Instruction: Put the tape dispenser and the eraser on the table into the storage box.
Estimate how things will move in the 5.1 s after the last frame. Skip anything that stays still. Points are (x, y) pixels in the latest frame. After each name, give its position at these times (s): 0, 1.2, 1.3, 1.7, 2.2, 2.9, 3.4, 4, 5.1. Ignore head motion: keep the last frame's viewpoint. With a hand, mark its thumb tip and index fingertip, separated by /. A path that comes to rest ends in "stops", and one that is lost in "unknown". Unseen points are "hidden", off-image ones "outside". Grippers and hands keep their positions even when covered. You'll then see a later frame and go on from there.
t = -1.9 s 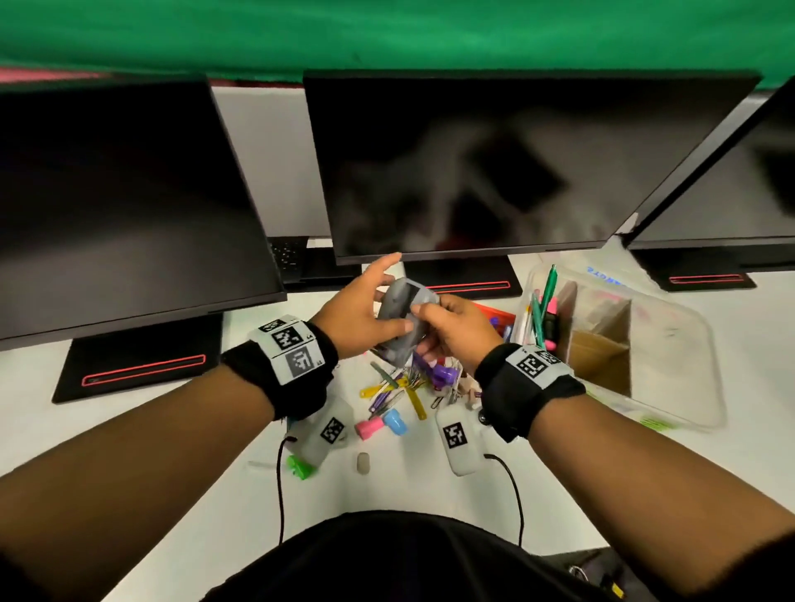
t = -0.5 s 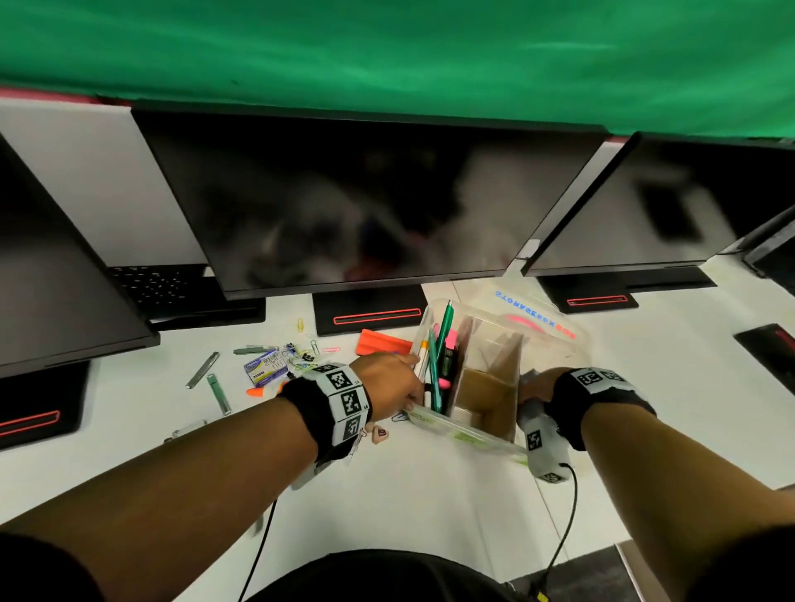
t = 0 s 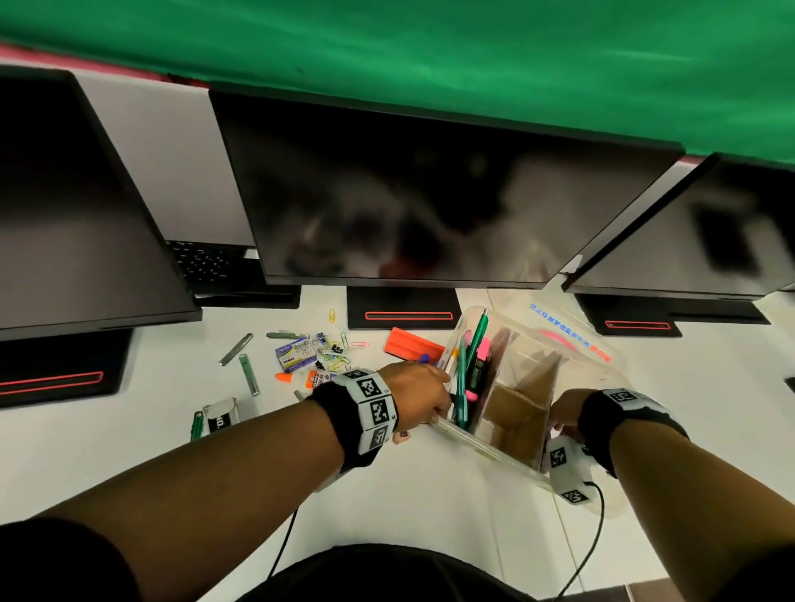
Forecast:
clear plastic storage box: (527, 403) (532, 372) (532, 372) (532, 372) (532, 372) (531, 405) (527, 406) (516, 410) (527, 405)
orange and black board eraser: (414, 346) (414, 346) (411, 342) (343, 327) (420, 324) (613, 394) (573, 413) hidden (573, 413)
long black and white carton: (221, 416) (221, 416) (209, 439) (221, 465) (301, 455) (423, 441) (405, 468) (484, 385) (558, 387)
left hand: (430, 408)/(443, 410) (221, 423)/(216, 389) (233, 418)/(220, 385) (253, 427)/(237, 400) (318, 386)/(317, 359) (425, 442)/(460, 410) (425, 454)/(457, 419) (491, 353)/(476, 320) (427, 408)/(444, 399)
right hand: (553, 435)/(559, 439) (384, 359)/(404, 327) (383, 357)/(396, 330) (358, 339)/(360, 320) (419, 317)/(427, 288) (619, 396)/(622, 360) (587, 433)/(591, 391) (460, 387)/(466, 345) (566, 371)/(583, 367)

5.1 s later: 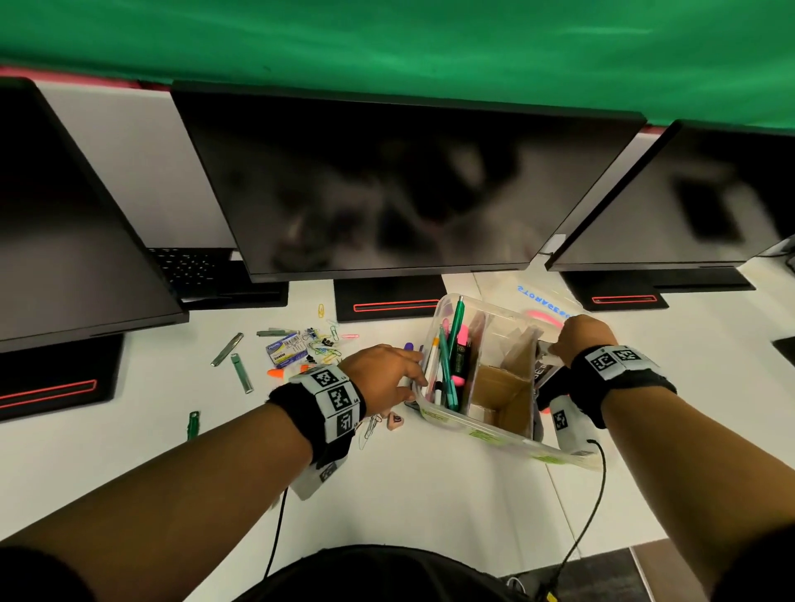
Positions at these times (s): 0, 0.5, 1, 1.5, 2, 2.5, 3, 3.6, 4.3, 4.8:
white glue bottle with orange cap: (296, 371) (296, 371) (296, 371) (296, 371) (310, 372) (280, 383) (244, 397) (235, 397) stops
purple correction fluid bottle: (409, 349) (409, 349) (381, 361) (348, 375) (364, 370) (346, 447) (314, 434) stops
blue and grey stapler: (409, 372) (409, 372) (409, 372) (409, 372) (409, 372) (409, 372) (421, 351) (423, 337) hidden hidden
left hand: (415, 390)/(431, 381) (316, 386)/(338, 369) (237, 421)/(256, 408) (264, 383)/(285, 358) (284, 380)/(289, 364) (278, 365)/(283, 354) (237, 375)/(256, 372) (229, 378)/(248, 375) stops
right hand: (551, 347)/(568, 342) (408, 348)/(412, 348) (372, 364)/(390, 358) (365, 365)/(365, 361) (385, 365)/(381, 360) (357, 449)/(356, 441) (371, 379)/(406, 338) (373, 363)/(412, 318) (380, 384)/(393, 352) (365, 345)/(380, 334)

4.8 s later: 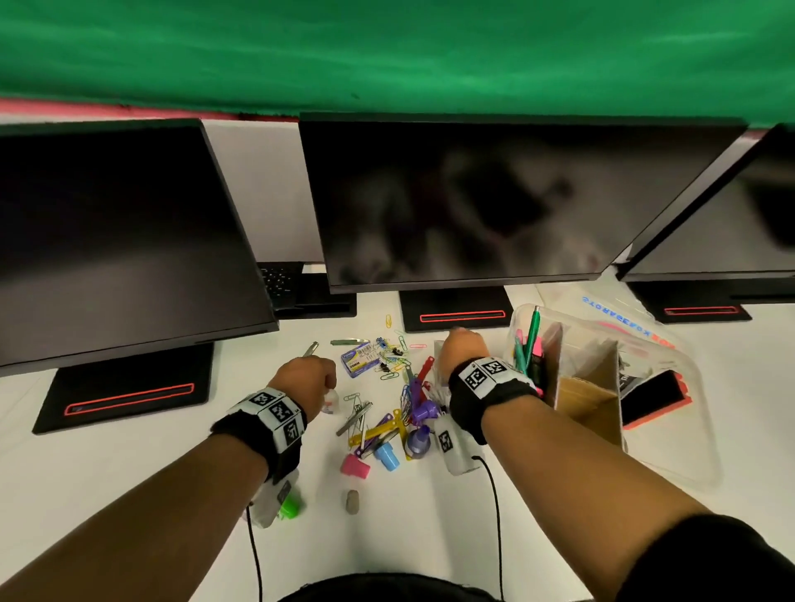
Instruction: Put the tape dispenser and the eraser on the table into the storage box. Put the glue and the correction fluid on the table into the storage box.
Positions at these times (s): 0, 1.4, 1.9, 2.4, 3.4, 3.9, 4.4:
clear plastic storage box: (606, 391) (606, 391) (611, 396) (602, 393) (591, 377) stops
white glue bottle with orange cap: (329, 401) (601, 412) (703, 405) hidden hidden hidden hidden
blue and grey stapler: hidden (652, 450) (644, 442) (644, 442) (625, 398) (630, 410) (621, 407)
left hand: (317, 383)/(333, 382) (595, 389)/(619, 376) (558, 408)/(568, 398) (526, 413)/(528, 413) (533, 421)/(532, 414) stops
right hand: (443, 355)/(455, 344) (617, 427)/(604, 395) (693, 400)/(710, 386) (654, 443)/(663, 425) (624, 384)/(615, 379) (646, 428)/(651, 428) (614, 414)/(618, 410)

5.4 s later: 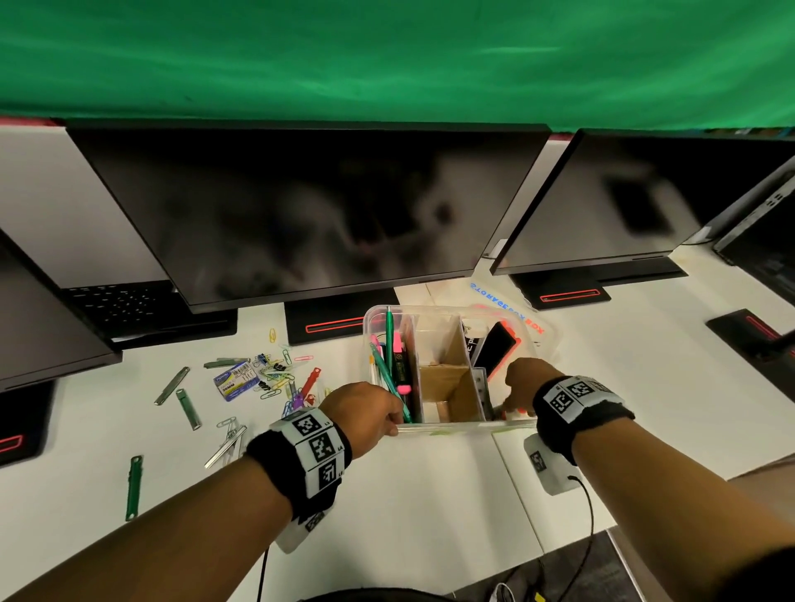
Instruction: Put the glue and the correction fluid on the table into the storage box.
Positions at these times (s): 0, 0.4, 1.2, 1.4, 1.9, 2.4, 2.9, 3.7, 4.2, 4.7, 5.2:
purple correction fluid bottle: hidden hidden (292, 461) (292, 461) (300, 453) (325, 405) (486, 360) (504, 420) (504, 421) hidden hidden
small blue staple box: (237, 379) (237, 379) (237, 379) (237, 379) (237, 379) (239, 377) (249, 385) (284, 372) (333, 363) (426, 349) (486, 349)
left hand: (395, 425)/(400, 420) (386, 416)/(396, 418) (315, 389)/(332, 389) (236, 418)/(253, 415) (198, 491)/(218, 473) (225, 385)/(236, 370) (236, 393)/(247, 361) (288, 385)/(289, 352) (344, 382)/(340, 333) (386, 399)/(392, 349) (367, 409)/(379, 408)
right hand: (499, 408)/(510, 390) (512, 410)/(506, 392) (459, 365)/(465, 353) (344, 409)/(341, 397) (299, 450)/(295, 444) (337, 404)/(332, 398) (496, 356)/(494, 351) (511, 398)/(512, 390) (503, 387)/(506, 377) (427, 349)/(433, 350) (494, 346)/(501, 342)

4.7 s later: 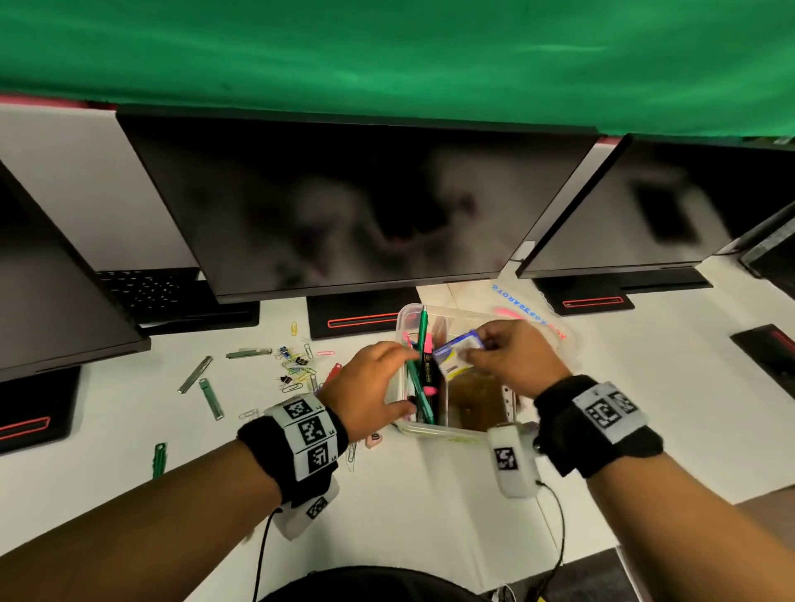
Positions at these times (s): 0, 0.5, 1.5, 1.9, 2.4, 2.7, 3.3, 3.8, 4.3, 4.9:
clear plastic storage box: (482, 375) (481, 380) (497, 384) (497, 384) (497, 384) (497, 384) (490, 380) (488, 376) (483, 380) (472, 391)
small blue staple box: (458, 354) (511, 355) (512, 370) stops
pink plastic cap: (246, 492) (246, 492) (246, 492) hidden hidden hidden hidden (439, 402) hidden hidden
light blue plastic cap: (284, 476) (284, 476) (284, 476) (284, 476) (285, 485) (287, 472) (364, 393) (440, 381) hidden hidden
small pinkish erasers: (373, 438) (373, 438) hidden hidden (355, 438) (378, 385) hidden hidden hidden hidden
left hand: (416, 402)/(422, 351) (394, 410)/(405, 410) (200, 469)/(225, 460) (261, 499)/(295, 464) (278, 481)/(286, 471) (285, 471)/(294, 461) (359, 394)/(372, 380) (445, 393)/(452, 376) (399, 375)/(413, 364) (160, 484)/(184, 468)
right hand: (459, 353)/(466, 355) (520, 351)/(527, 347) (357, 437)/(345, 412) (361, 437)/(357, 424) (356, 445)/(348, 433) (372, 398)/(366, 372) (427, 435)/(444, 405) (454, 435)/(449, 412) (473, 444)/(474, 436) (316, 440)/(311, 436)

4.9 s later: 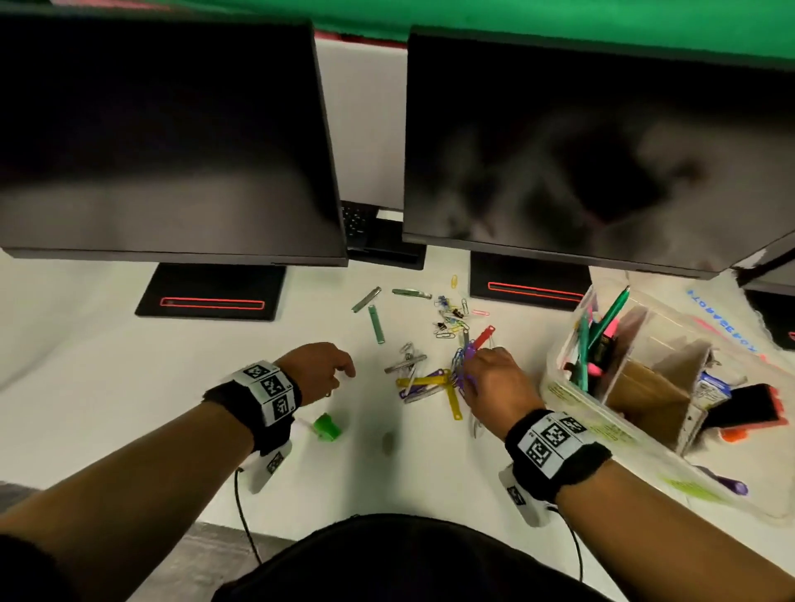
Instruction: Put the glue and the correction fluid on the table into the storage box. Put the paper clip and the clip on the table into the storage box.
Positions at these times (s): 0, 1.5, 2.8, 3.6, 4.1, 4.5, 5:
purple plastic cap: (465, 376) (496, 393) hidden hidden hidden hidden hidden
dark green fastener strip: (334, 366) (334, 366) (334, 366) (330, 372) (368, 370) (337, 332) hidden
small black binder clip: hidden hidden hidden (502, 395) (482, 394) hidden hidden
large silver paper clip: (491, 421) (491, 421) hidden (493, 419) (469, 399) (493, 376) (470, 380)
left hand: (336, 379)/(353, 373) (393, 442)/(398, 426) (597, 377)/(619, 369) (348, 377)/(334, 340) (360, 370)/(368, 356) (337, 337)/(344, 339) (320, 435)/(341, 407)
right hand: (467, 389)/(464, 384) (481, 396)/(484, 385) (654, 468)/(653, 452) (491, 412)/(511, 405) (479, 402)/(476, 405) (495, 394)/(494, 394) (473, 383)/(468, 397)

